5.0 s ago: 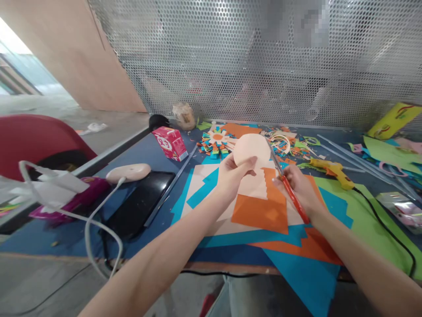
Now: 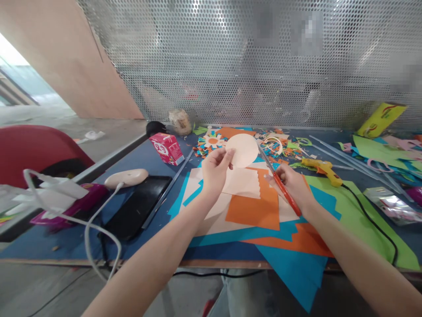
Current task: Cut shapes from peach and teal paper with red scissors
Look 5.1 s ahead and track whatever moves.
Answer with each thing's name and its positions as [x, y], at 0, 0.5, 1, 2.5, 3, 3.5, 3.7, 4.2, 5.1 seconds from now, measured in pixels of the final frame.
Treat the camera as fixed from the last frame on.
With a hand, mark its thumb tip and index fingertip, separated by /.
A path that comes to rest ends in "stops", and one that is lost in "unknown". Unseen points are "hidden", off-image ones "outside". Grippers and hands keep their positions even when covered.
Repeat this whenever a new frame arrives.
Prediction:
left hand: [235, 149]/[232, 157] [234, 151]/[233, 156] [241, 150]/[234, 148] [245, 156]/[236, 156] [241, 153]/[233, 150] [242, 154]/[234, 152] [241, 152]/[234, 148] [240, 152]/[235, 148] [240, 154]/[237, 150]

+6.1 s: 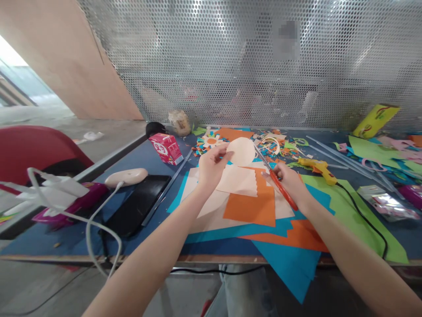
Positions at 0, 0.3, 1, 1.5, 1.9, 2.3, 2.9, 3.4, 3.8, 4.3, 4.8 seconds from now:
left hand: [234, 153]/[233, 149] [234, 152]/[231, 148] [235, 153]/[232, 148] [233, 152]/[230, 147] [238, 155]/[235, 150] [235, 153]/[234, 148] [237, 155]/[238, 148] [233, 154]/[235, 151] [237, 154]/[237, 152] [253, 159]/[248, 164] [238, 154]/[235, 162]

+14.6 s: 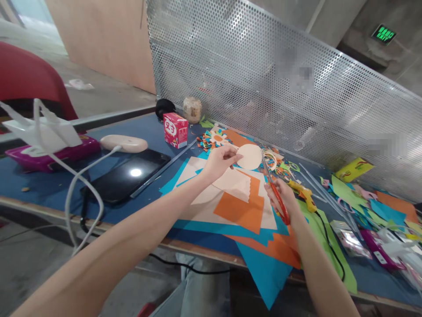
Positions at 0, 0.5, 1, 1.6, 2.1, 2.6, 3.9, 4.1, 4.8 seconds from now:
peach paper circle: [249, 157] [248, 157] [249, 162] [247, 162] [245, 155] [242, 158] [248, 165] stops
left hand: [245, 157]/[238, 158] [243, 156]/[238, 157] [246, 160]/[240, 161] [240, 156]/[238, 158] [238, 152]/[235, 152] [236, 150]/[235, 152] [244, 157]/[240, 159] [243, 157]/[240, 160] [245, 161]/[242, 163]

